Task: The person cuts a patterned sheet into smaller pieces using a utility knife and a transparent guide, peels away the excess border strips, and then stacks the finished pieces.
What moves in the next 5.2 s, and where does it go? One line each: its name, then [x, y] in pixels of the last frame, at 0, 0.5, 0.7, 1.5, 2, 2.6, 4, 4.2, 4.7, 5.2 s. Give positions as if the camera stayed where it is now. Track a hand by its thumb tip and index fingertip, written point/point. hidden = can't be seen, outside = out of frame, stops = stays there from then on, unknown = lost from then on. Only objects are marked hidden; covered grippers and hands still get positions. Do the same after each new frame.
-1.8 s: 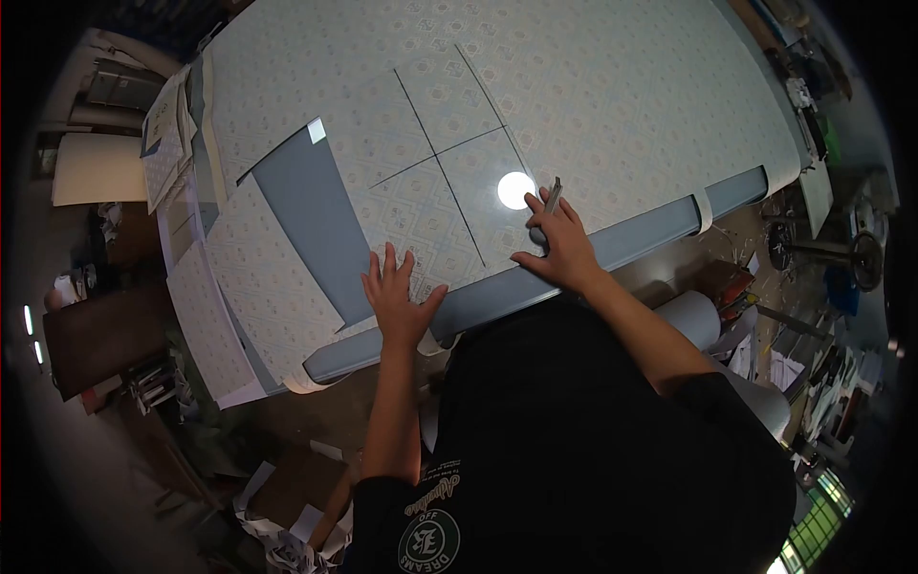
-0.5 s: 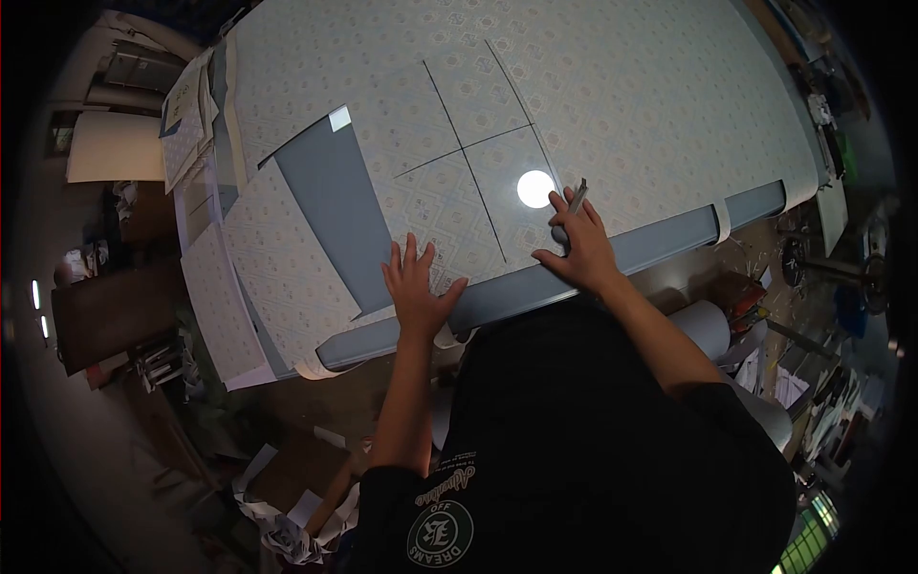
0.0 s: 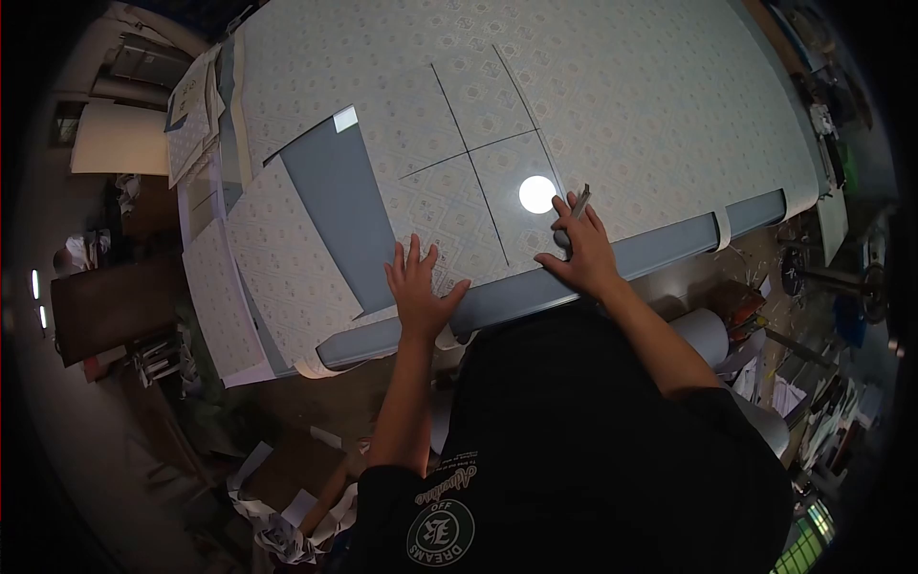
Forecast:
grey utility knife: [572, 218] [573, 216] [572, 216] [573, 215] [625, 231] [609, 245] [598, 255] [588, 223] [570, 180] [507, 52]
right hand: [542, 260]/[557, 228] [542, 260]/[557, 228] [543, 258]/[557, 227] [544, 259]/[557, 227] [610, 229]/[620, 216] [601, 249]/[608, 237] [590, 256]/[599, 247] [581, 224]/[588, 215] [561, 177]/[568, 166] [502, 54]/[510, 45]

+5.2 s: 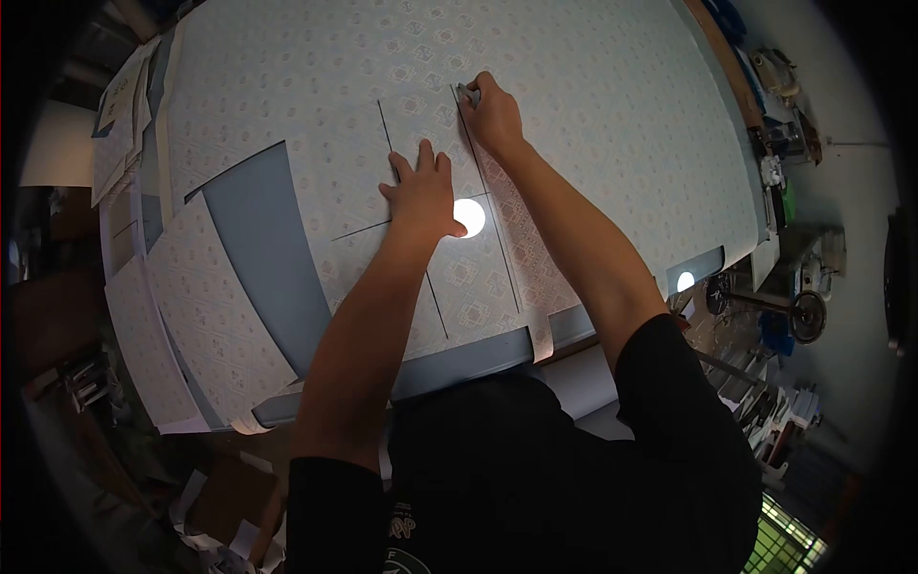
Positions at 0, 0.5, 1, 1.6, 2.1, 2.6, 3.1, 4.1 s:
grey utility knife: [468, 98] [470, 90] [474, 65] [312, 109] [377, 86] [547, 308] [537, 314] [461, 342]
left hand: [456, 232]/[438, 154] [451, 229]/[435, 155] [439, 206]/[404, 133] [439, 205]/[403, 134] [449, 224]/[416, 190] [451, 303]/[407, 262] [449, 304]/[406, 259] [397, 316]/[405, 252]
right hand: [462, 99]/[473, 89] [464, 94]/[473, 86] [472, 75]/[472, 67] [316, 116]/[309, 106] [373, 98]/[372, 86] [549, 314]/[543, 308] [548, 314]/[540, 311] [462, 343]/[457, 339]

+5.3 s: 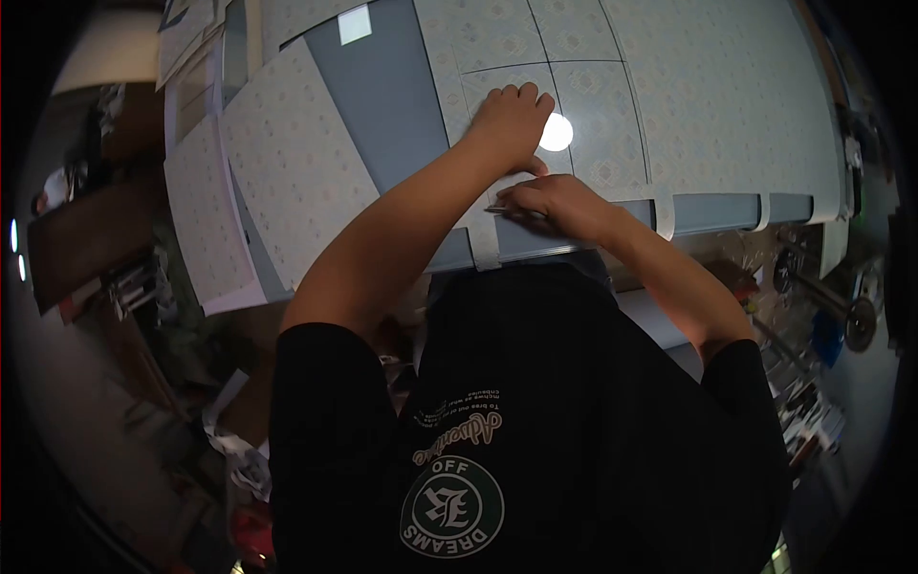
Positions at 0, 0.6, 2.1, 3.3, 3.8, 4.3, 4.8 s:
grey utility knife: [514, 211] [502, 233] [448, 39] [549, 134] [668, 116] [720, 115] [718, 114]
transparent guide with black cross lines: [548, 62] [548, 62] [548, 62] [550, 63] [640, 62] [708, 66] [709, 68]
left hand: [536, 169]/[542, 105] [531, 159]/[548, 101] [503, 67]/[531, 44] [467, 69]/[467, 50] [493, 127]/[468, 101] [500, 109]/[474, 98] [491, 144]/[463, 123]
right hand: [525, 217]/[515, 207] [497, 236]/[507, 228] [442, 42]/[456, 36] [529, 149]/[547, 118] [654, 131]/[667, 104] [708, 118]/[722, 100] [706, 118]/[719, 99]

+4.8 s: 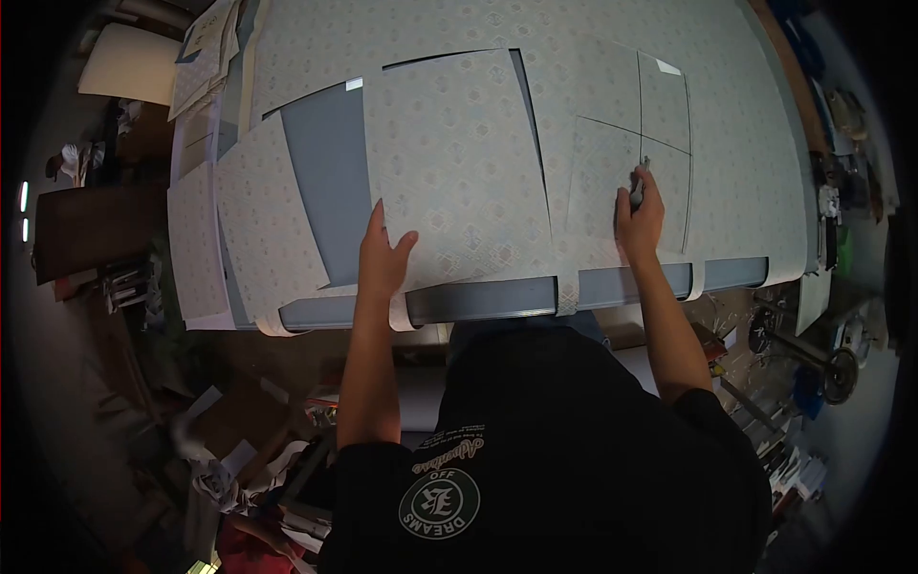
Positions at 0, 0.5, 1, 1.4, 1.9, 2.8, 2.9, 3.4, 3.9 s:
grey utility knife: [638, 185] [651, 174] [651, 179] [651, 177] [653, 170] hidden hidden hidden hidden
transparent guide with black cross lines: [641, 136] [639, 120] [641, 122] [642, 122] [638, 122] [646, 105] [652, 105] [672, 115] hidden
rectangular patterned sheet piece: [456, 165] [391, 193] [362, 201] [352, 195] stops
left hand: [404, 225]/[386, 205] [376, 290]/[344, 289] [343, 288]/[312, 294] [450, 257]/[414, 249] [450, 256]/[415, 248] [462, 269]/[426, 250] [463, 268]/[426, 249] [472, 325]/[440, 313] [425, 488]/[419, 497]
right hand: [624, 190]/[640, 170] [642, 186]/[649, 160] [641, 186]/[646, 159] [641, 181]/[645, 153] [640, 168]/[647, 142] [627, 148]/[634, 126] [627, 147]/[634, 125] [630, 149]/[635, 130] [577, 143]/[578, 119]

